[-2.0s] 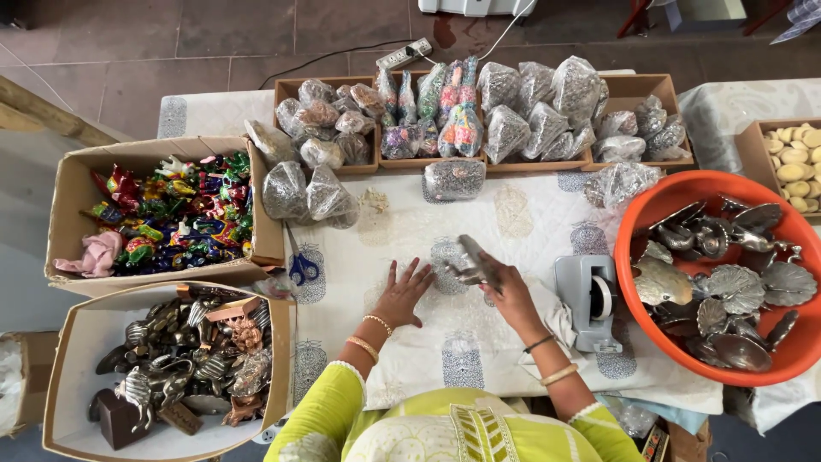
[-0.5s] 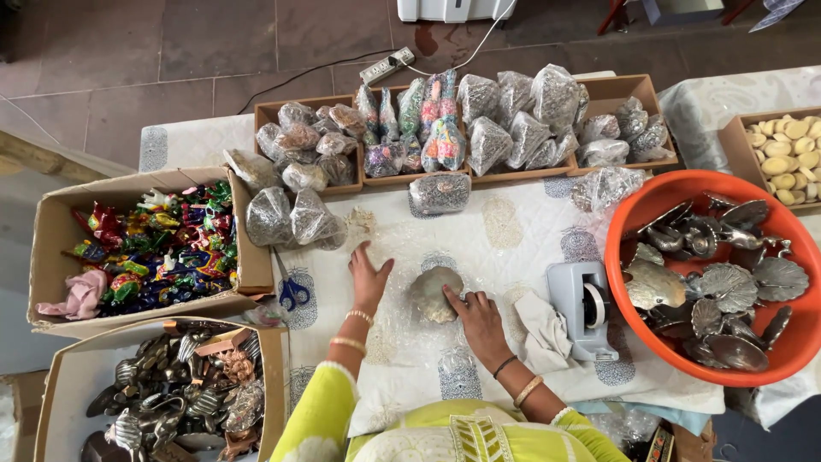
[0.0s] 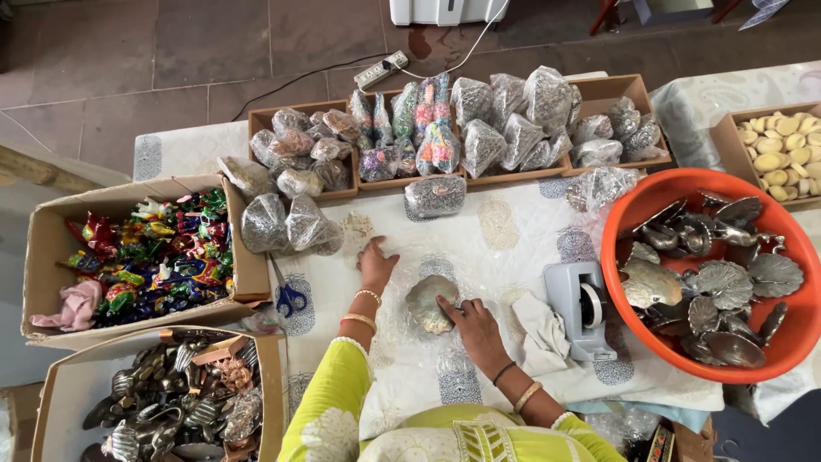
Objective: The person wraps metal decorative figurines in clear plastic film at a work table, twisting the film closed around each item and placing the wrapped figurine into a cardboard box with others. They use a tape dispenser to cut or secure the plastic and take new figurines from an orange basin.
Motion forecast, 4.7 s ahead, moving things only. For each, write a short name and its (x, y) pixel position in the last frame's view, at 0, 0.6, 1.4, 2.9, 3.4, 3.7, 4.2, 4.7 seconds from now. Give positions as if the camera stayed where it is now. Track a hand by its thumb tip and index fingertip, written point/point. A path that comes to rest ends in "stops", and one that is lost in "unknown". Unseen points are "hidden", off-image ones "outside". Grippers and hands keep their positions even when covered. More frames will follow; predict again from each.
silver metal figurine: (432, 303) (440, 297) (441, 291) stops
clear plastic wrap sheet: (426, 299) (430, 296) (443, 308) (439, 306) (437, 302) (430, 306) (425, 318) (429, 317)
left hand: (398, 258)/(381, 237) (399, 251)/(387, 230) (432, 327)/(450, 310) (438, 326)/(462, 317) (443, 327)/(461, 315) (441, 343)/(456, 322) (372, 304)/(392, 279) (398, 304)/(407, 300)
right hand: (466, 322)/(439, 296) (472, 317)/(449, 289) (472, 314)/(471, 293) (468, 296)/(460, 289) (452, 335)/(448, 293) (458, 321)/(442, 295) (457, 322)/(439, 307) (458, 317)/(441, 300)

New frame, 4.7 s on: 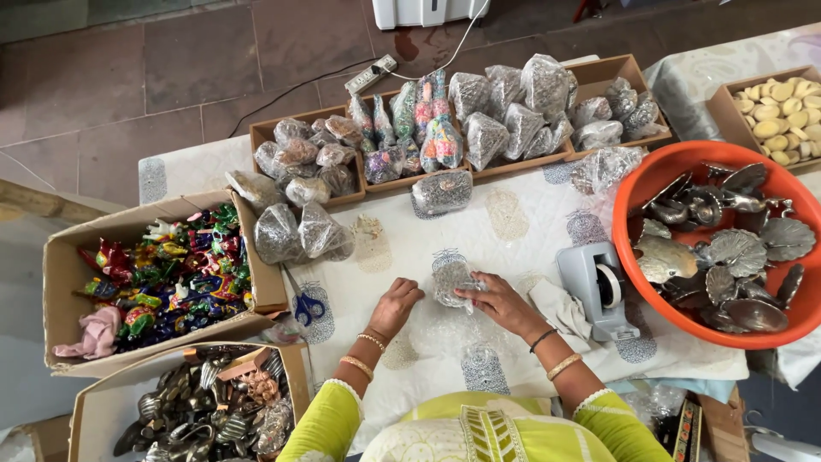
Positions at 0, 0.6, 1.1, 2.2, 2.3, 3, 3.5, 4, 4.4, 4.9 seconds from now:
silver metal figurine: (453, 281) (452, 284) (460, 288) (469, 297) (468, 298) (468, 296) (470, 297) (470, 294) (470, 293) (466, 300)
clear plastic wrap sheet: (446, 308) (453, 308) (457, 317) (472, 309) (471, 309) (473, 305) (476, 306) (476, 302) (469, 301) (467, 305)
left hand: (413, 300)/(422, 294) (422, 300)/(439, 297) (443, 298)/(446, 302) (439, 317)/(477, 289) (439, 317)/(477, 288) (442, 322)/(476, 290) (444, 321)/(477, 289) (444, 322)/(476, 289) (449, 325)/(477, 291) (452, 331)/(477, 291)
right hand: (474, 306)/(456, 291) (472, 313)/(454, 298) (474, 319)/(457, 306) (460, 353)/(434, 342) (459, 349)/(438, 338) (470, 349)/(456, 335) (467, 351)/(472, 341) (467, 350)/(458, 342) (463, 314)/(467, 308) (462, 316)/(477, 287)

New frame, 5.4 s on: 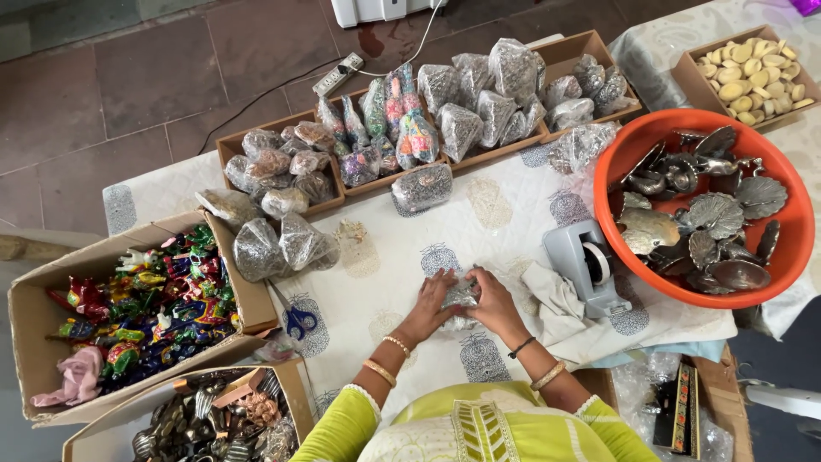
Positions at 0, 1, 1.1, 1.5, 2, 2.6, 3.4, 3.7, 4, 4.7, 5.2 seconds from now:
left hand: (458, 310)/(450, 273) (462, 312)/(455, 284) stops
right hand: (459, 313)/(469, 280) (493, 278)/(489, 268) (500, 293)/(502, 284) (493, 313)/(490, 306) (481, 328)/(476, 301) (470, 312)/(475, 304) (471, 302)/(474, 297) (486, 300)/(496, 295) (482, 307)/(489, 302) (479, 306)/(481, 290) (600, 278)/(604, 269)

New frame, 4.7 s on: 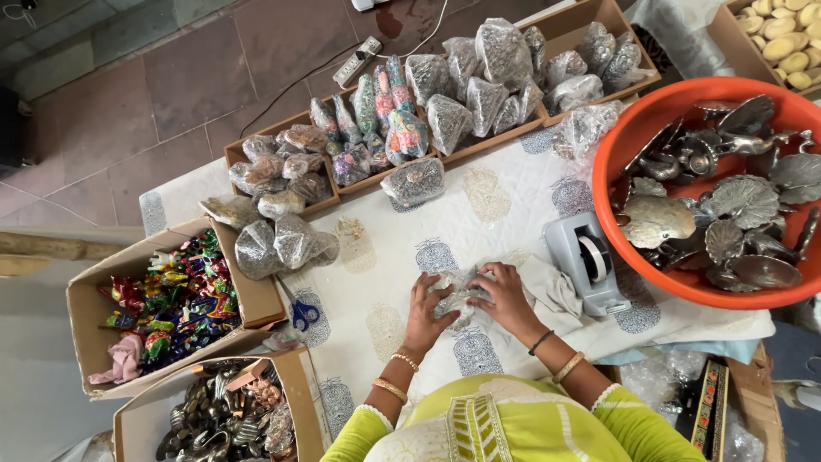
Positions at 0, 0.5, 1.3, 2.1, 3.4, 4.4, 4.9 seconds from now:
strip of clear tape: hidden hidden hidden (608, 306) (610, 307) (612, 318) (461, 305)
right hand: (468, 303)/(471, 287) (591, 276)/(597, 266) (609, 297)/(614, 292) (607, 312)/(608, 311) (610, 313)/(612, 314) (614, 330)/(613, 328) (460, 310)/(464, 308)

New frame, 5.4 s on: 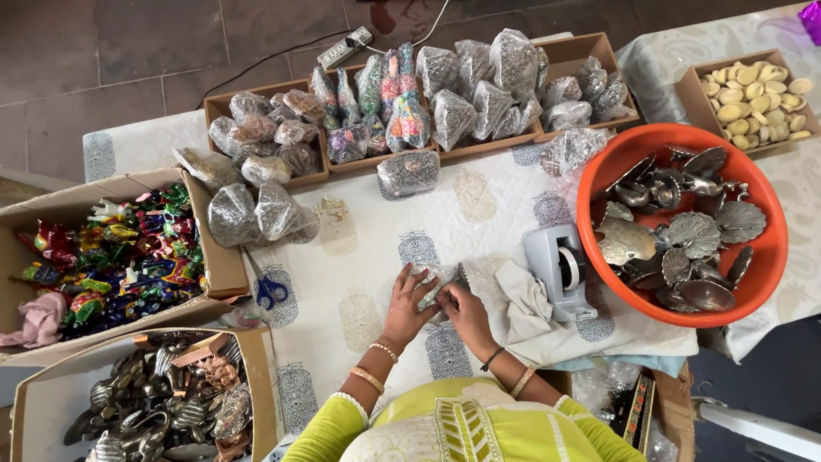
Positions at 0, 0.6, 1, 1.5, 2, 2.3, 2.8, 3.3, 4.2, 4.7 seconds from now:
right hand: (440, 298)/(442, 297) (439, 295)/(444, 290) (442, 307)/(440, 294) (451, 306)/(446, 288) (604, 295)/(601, 291) (586, 303)/(591, 304) (587, 309)/(590, 308) (594, 327)/(606, 319) (585, 322)/(585, 326) (585, 322)/(585, 326)

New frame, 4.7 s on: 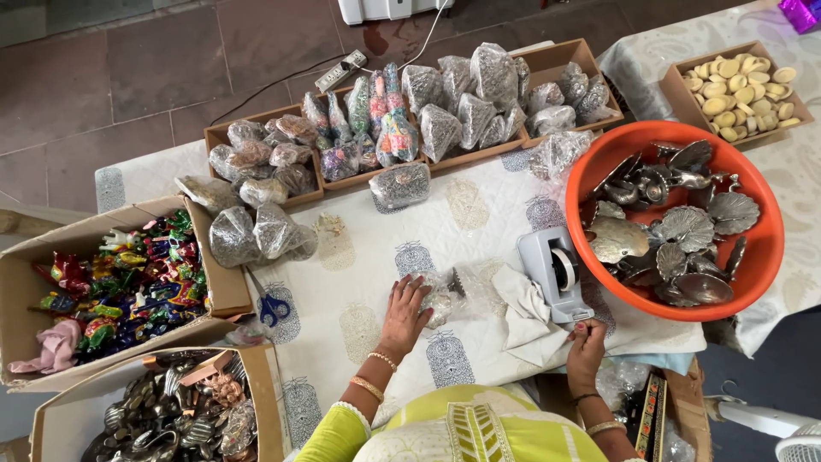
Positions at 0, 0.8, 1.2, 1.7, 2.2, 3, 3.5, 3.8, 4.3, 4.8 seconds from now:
clear plastic wrap sheet: (452, 298) (438, 300) (432, 302) (434, 301) (434, 297) (441, 298) (438, 296) (440, 297) (446, 292) (451, 291)
strip of clear tape: (577, 322) (447, 292) (429, 282) hidden hidden hidden hidden hidden hidden hidden
right hand: (581, 321)/(581, 325) (450, 294)/(456, 293) (429, 283)/(434, 280) (429, 285)/(432, 277) (438, 284)/(433, 280) (459, 286)/(455, 274) (439, 312)/(438, 289) (445, 309)/(445, 287) (592, 302)/(592, 296) (577, 308)/(581, 304)

